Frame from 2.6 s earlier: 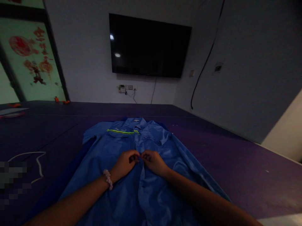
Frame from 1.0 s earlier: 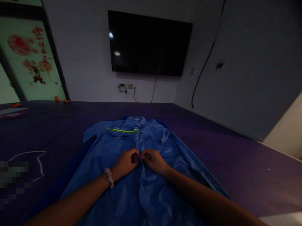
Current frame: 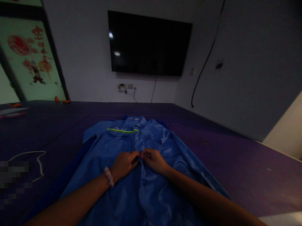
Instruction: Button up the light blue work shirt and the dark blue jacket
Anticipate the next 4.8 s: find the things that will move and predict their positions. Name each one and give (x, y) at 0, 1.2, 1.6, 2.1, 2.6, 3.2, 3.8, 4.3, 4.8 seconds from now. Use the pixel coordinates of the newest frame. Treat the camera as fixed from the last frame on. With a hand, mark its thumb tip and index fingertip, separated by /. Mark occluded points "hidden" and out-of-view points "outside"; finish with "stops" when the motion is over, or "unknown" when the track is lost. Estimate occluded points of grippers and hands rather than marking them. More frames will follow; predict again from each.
right hand: (141, 156)/(140, 158) (145, 158)/(143, 159) (144, 163)/(141, 164) (143, 157)/(139, 155) stops

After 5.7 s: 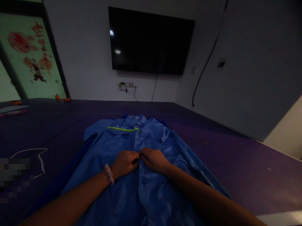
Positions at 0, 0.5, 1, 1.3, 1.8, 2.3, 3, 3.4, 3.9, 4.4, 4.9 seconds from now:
left hand: (137, 163)/(138, 163) (142, 173)/(136, 170) (146, 198)/(139, 198) (148, 201)/(146, 192) (142, 198)/(141, 194) (144, 185)/(140, 185) (143, 177)/(139, 178) (142, 178)/(140, 178) (143, 180)/(140, 180) (138, 188)/(141, 185) (137, 189)/(140, 189)
right hand: (142, 158)/(139, 156) (142, 159)/(138, 156) (137, 193)/(155, 192) (144, 200)/(153, 196) (146, 185)/(151, 186) (148, 187)/(150, 182) (150, 179)/(144, 177) (145, 173)/(146, 176) (144, 181)/(145, 179) (144, 190)/(146, 187) (147, 189)/(145, 187)

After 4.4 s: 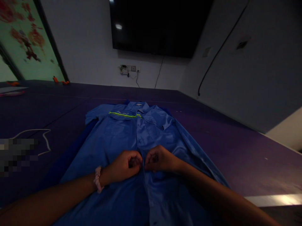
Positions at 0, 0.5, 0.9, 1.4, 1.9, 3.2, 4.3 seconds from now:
right hand: (144, 171)/(146, 168) (147, 169)/(145, 168) (146, 172)/(145, 169) (147, 171)/(145, 169) (148, 172)/(145, 169) (144, 174)/(146, 169) (146, 177)/(145, 170)

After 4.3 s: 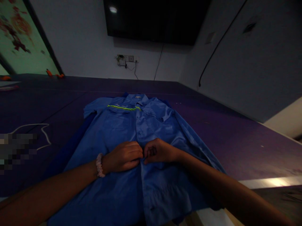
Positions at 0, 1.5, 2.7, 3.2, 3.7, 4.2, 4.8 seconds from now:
left hand: (139, 160)/(143, 161) (140, 160)/(143, 160) (140, 161)/(141, 159) (141, 162)/(141, 159) (142, 162)/(143, 159) (141, 158)/(142, 154) (138, 157)/(141, 154)
right hand: (146, 167)/(146, 159) (147, 165)/(145, 158) (147, 163)/(145, 157) (145, 166)/(147, 157) (145, 164)/(144, 158) (144, 163)/(145, 161) (144, 151)/(140, 154)

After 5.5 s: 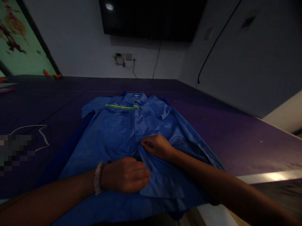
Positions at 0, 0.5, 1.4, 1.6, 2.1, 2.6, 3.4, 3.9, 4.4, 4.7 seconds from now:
left hand: (145, 182)/(148, 183) (148, 181)/(147, 175) (146, 182)/(149, 179) (139, 172)/(145, 168) (140, 172)/(144, 170) (140, 171)/(142, 173) (141, 175)/(144, 173) (144, 183)/(147, 178) (146, 183)/(145, 182) (147, 182)/(152, 171)
right hand: (143, 146)/(142, 147) (144, 157)/(153, 156) (148, 168)/(150, 169) (147, 159)/(150, 161) (145, 159)/(150, 163) (145, 149)/(155, 161) (151, 171)/(149, 168) (149, 173)/(151, 173) (150, 177)/(150, 177) (151, 178)/(151, 176)

